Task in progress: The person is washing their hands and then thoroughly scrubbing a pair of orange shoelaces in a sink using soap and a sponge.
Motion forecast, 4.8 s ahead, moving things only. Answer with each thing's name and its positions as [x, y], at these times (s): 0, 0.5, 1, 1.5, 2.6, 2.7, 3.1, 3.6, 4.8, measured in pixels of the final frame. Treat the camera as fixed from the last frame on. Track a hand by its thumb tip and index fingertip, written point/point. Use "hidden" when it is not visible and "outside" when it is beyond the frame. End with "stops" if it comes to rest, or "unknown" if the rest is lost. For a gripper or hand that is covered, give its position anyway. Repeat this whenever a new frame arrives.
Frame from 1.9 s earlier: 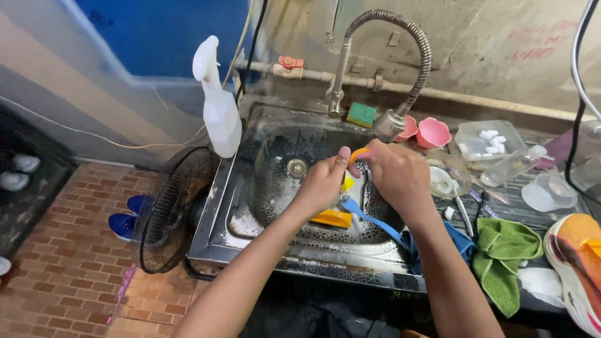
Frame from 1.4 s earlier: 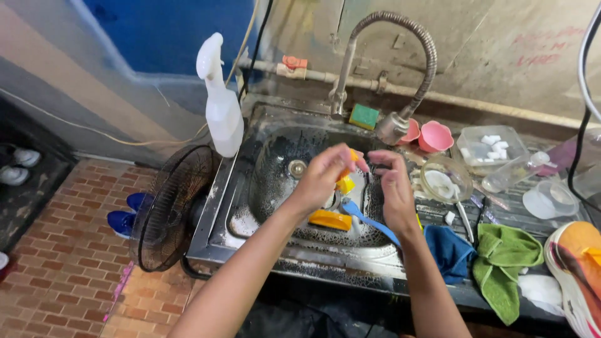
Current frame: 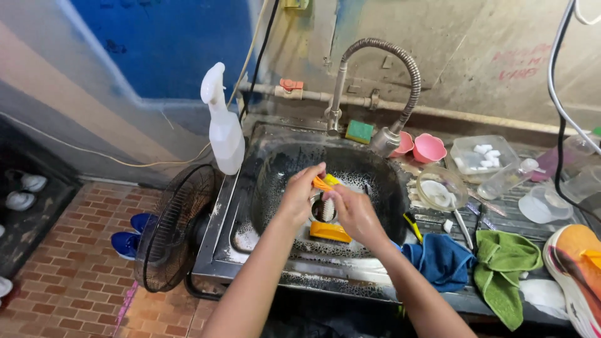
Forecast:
orange shoelaces: [322, 184] [337, 200] [336, 183] [323, 187] [319, 201] [339, 193] [333, 183] [332, 196] [331, 184]
left hand: [324, 161]/[323, 173] [339, 187]/[334, 209] [327, 182]/[325, 189] [308, 182]/[307, 189] [332, 174]/[337, 190] [340, 184]/[334, 206] [322, 184]/[326, 190] [317, 192]/[319, 198] [328, 181]/[322, 187]
right hand: [332, 190]/[329, 201] [343, 198]/[350, 199] [344, 176]/[342, 198] [357, 200]/[348, 162] [333, 196]/[339, 193] [342, 192]/[350, 191] [340, 179]/[341, 199] [346, 187]/[340, 197] [335, 183]/[339, 200]

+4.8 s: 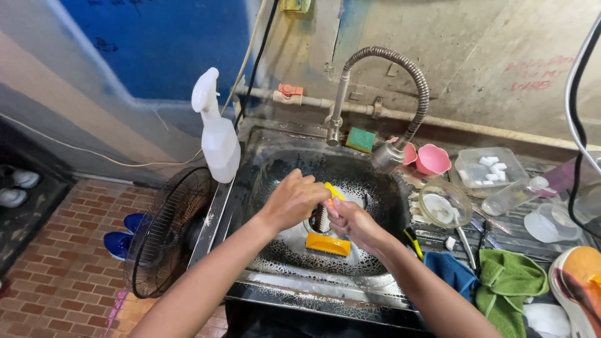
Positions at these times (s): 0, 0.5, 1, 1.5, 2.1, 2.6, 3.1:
orange shoelaces: [329, 200] [319, 200] [320, 204] [333, 213] [308, 198] [333, 218] [325, 223]
left hand: [325, 197]/[319, 203] [302, 191]/[300, 198] [323, 209]/[314, 210] [332, 215]/[317, 232] [286, 190]/[294, 193] [321, 224]/[320, 230] [315, 236]/[312, 243]
right hand: [333, 199]/[337, 217] [358, 198]/[358, 204] [328, 210]/[328, 216] [335, 214]/[341, 217] [358, 206]/[362, 215] [338, 221]/[338, 222] [333, 225]/[345, 227]

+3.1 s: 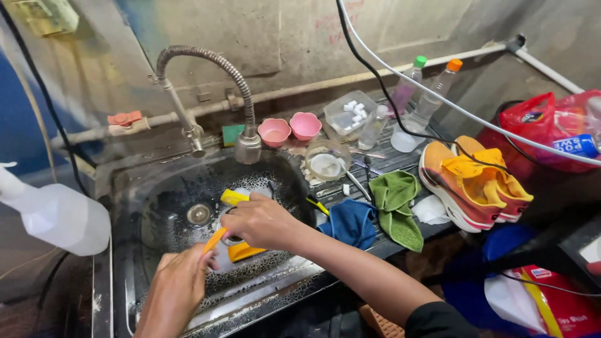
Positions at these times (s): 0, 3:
pair of orange sneakers: [472, 183] [510, 256]
left hand: [210, 259]/[213, 266] outside
right hand: [222, 238]/[236, 233] [544, 246]/[548, 253]

